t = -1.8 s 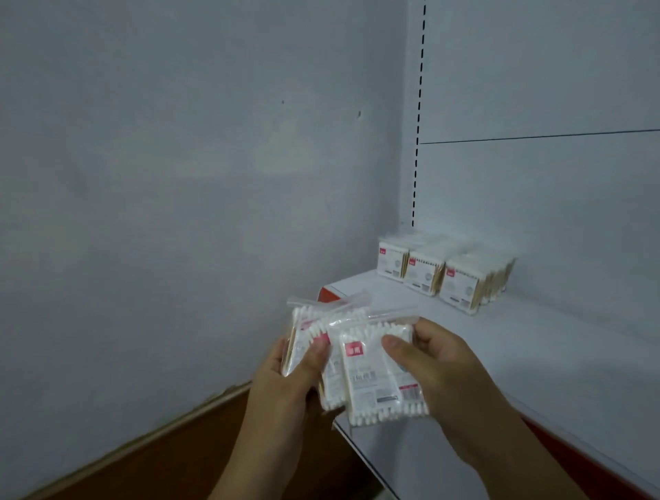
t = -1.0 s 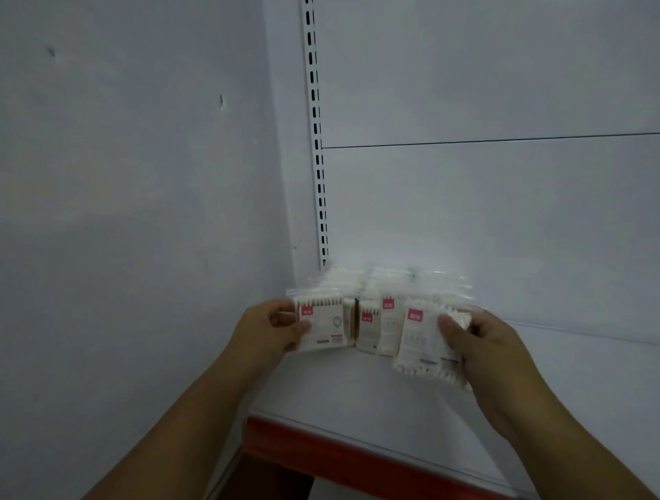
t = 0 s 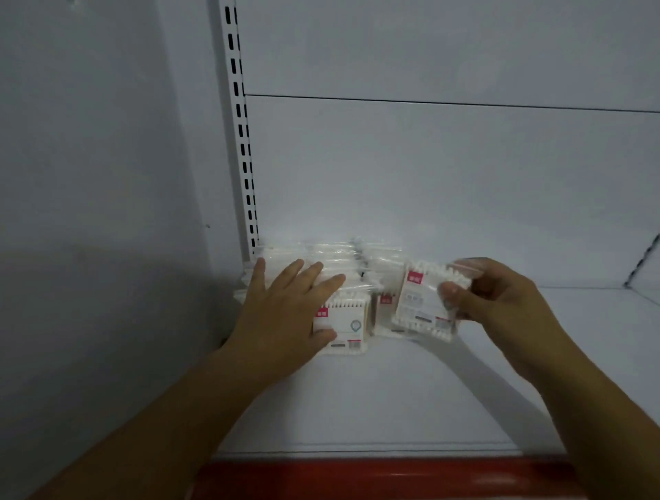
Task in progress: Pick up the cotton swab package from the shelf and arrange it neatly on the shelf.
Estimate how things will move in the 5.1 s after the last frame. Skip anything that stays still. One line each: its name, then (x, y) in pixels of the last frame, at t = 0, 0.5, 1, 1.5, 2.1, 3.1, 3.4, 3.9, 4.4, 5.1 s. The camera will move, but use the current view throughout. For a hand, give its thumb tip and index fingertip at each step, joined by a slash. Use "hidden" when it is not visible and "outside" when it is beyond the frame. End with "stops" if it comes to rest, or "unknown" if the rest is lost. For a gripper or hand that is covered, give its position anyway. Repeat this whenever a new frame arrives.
cotton swab pack with pink logo: (428, 301) (401, 321) (392, 317) stops
left hand: (343, 325)/(345, 265) (345, 330)/(338, 253) (345, 327)/(338, 252) (496, 240)/(484, 210) outside outside outside outside outside outside
right hand: (440, 288)/(443, 271) (377, 337)/(390, 259) (372, 333)/(378, 261) (633, 266)/(623, 224) outside outside outside outside outside outside

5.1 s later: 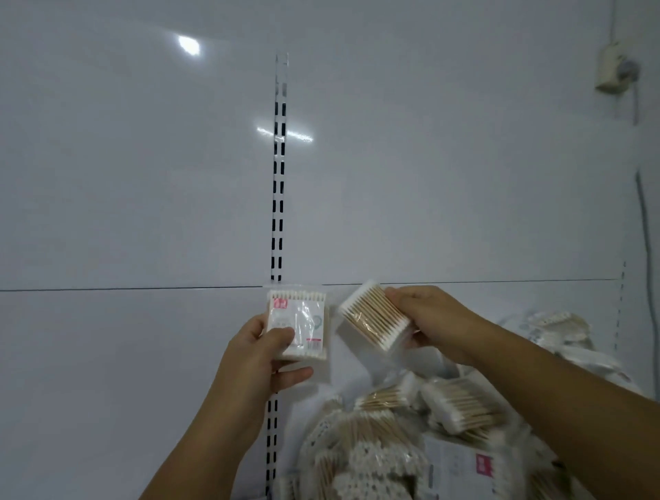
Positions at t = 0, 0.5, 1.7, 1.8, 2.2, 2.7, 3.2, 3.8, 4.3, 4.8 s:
cotton swab pack with pink logo: (297, 324) (310, 344) (291, 323) (296, 320) outside hidden hidden hidden hidden hidden
cotton swab pack with pink logo: (375, 315) (360, 340) (326, 335) (331, 334) outside hidden hidden hidden hidden hidden
cotton swab pack with pink logo: (384, 397) (384, 397) (386, 348) (404, 351) outside hidden hidden hidden hidden hidden
left hand: (290, 332)/(299, 321) (308, 344)/(317, 335) (322, 334)/(321, 316) (325, 338)/(324, 321) outside unknown
right hand: (382, 290)/(371, 310) (380, 349)/(372, 344) (421, 328)/(395, 330) (426, 378)/(427, 344) outside unknown

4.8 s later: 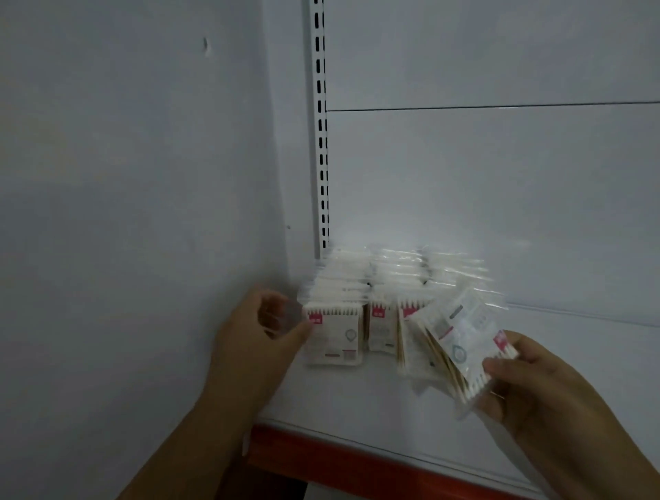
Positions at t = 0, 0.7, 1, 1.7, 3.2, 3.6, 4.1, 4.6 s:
cotton swab pack with pink logo: (334, 333) (343, 347) (343, 347) (348, 326) hidden hidden hidden hidden
cotton swab pack with pink logo: (417, 340) (393, 316) (405, 332) (405, 341) hidden hidden hidden hidden
cotton swab pack with pink logo: (465, 344) (544, 329) (513, 348) (458, 349) hidden hidden hidden hidden
left hand: (312, 321)/(292, 305) (385, 303)/(389, 281) (401, 322)/(402, 292) (357, 340)/(372, 257) unknown
right hand: (506, 399)/(462, 346) (563, 345)/(569, 306) (523, 326)/(521, 316) (436, 360)/(442, 294) unknown

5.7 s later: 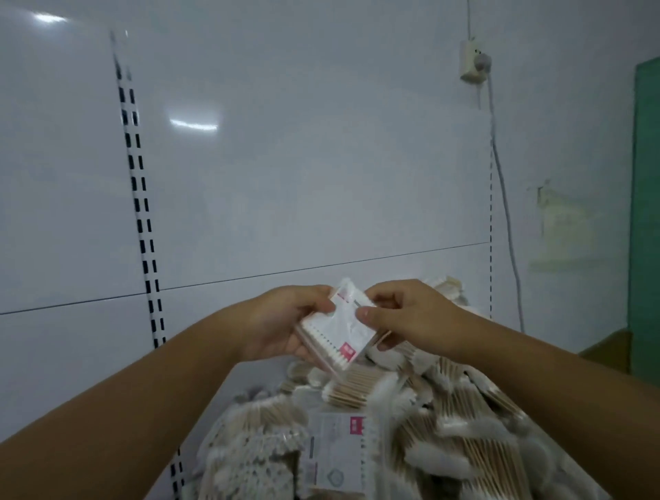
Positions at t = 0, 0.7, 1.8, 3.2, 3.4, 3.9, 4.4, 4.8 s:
cotton swab pack with pink logo: (338, 328) (325, 307) (329, 293) hidden hidden hidden hidden hidden
cotton swab pack with pink logo: hidden (424, 343) (364, 304) hidden hidden hidden hidden hidden
left hand: (332, 315)/(357, 310) (325, 294)/(333, 294) (359, 293)/(360, 282) unknown
right hand: (356, 309)/(349, 312) (432, 350)/(414, 329) (371, 269)/(368, 288) unknown

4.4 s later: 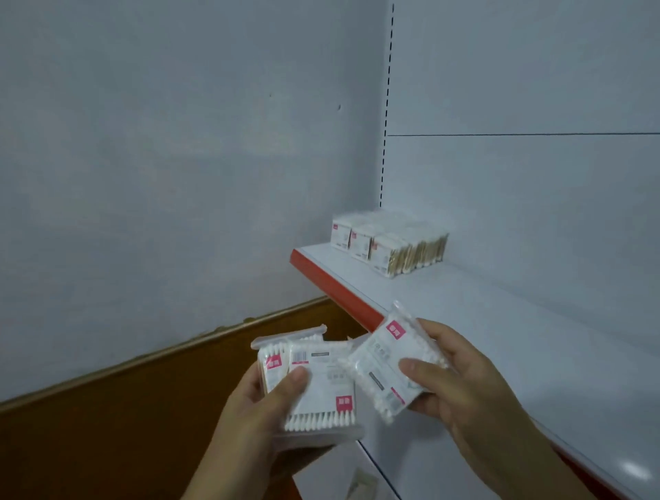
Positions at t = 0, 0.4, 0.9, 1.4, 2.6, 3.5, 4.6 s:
cotton swab pack with pink logo: (275, 367) (239, 258) (261, 215) (302, 204) (345, 239) (332, 229) hidden
cotton swab pack with pink logo: (322, 387) (263, 274) (279, 230) (310, 215) (374, 257) (349, 236) hidden
cotton swab pack with pink logo: (394, 363) (347, 261) (348, 243) hidden (357, 256) (357, 256) hidden
left hand: (317, 381)/(310, 353) (255, 270)/(265, 264) (272, 226)/(284, 226) (306, 211)/(319, 211) (343, 241)/(350, 212) (322, 245)/(331, 198) unknown
right hand: (397, 362)/(391, 330) (320, 242)/(331, 228) (331, 225)/(339, 214) (309, 195)/(326, 187) (366, 263)/(396, 237) (337, 222)/(369, 214) unknown

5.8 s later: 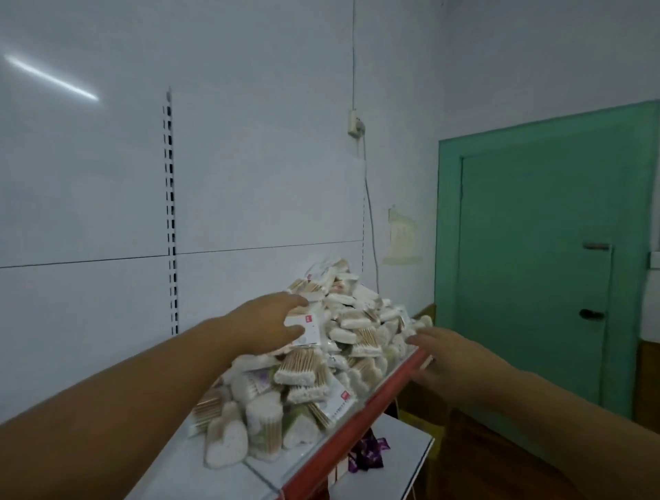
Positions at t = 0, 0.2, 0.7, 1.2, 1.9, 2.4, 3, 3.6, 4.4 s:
cotton swab pack with pink logo: hidden hidden hidden (332, 262) (335, 243) (294, 250) (294, 244) (286, 246) hidden
cotton swab pack with pink logo: hidden hidden hidden (341, 267) (341, 267) (323, 277) (303, 252) (292, 256) outside
cotton swab pack with pink logo: hidden hidden hidden hidden hidden hidden hidden (311, 257) outside
left hand: (304, 328)/(309, 301) (322, 308)/(318, 291) (330, 275)/(326, 266) (327, 262)/(321, 257) (351, 248)/(318, 235) (297, 248)/(294, 248) (307, 253)/(307, 249) (301, 251)/(290, 246) outside
right hand: (405, 369)/(396, 336) (407, 336)/(398, 311) (368, 265)/(365, 258) (338, 259)/(335, 258) (338, 251)/(340, 244) (328, 275)/(319, 268) (323, 262)/(317, 242) (314, 243)/(314, 249) outside

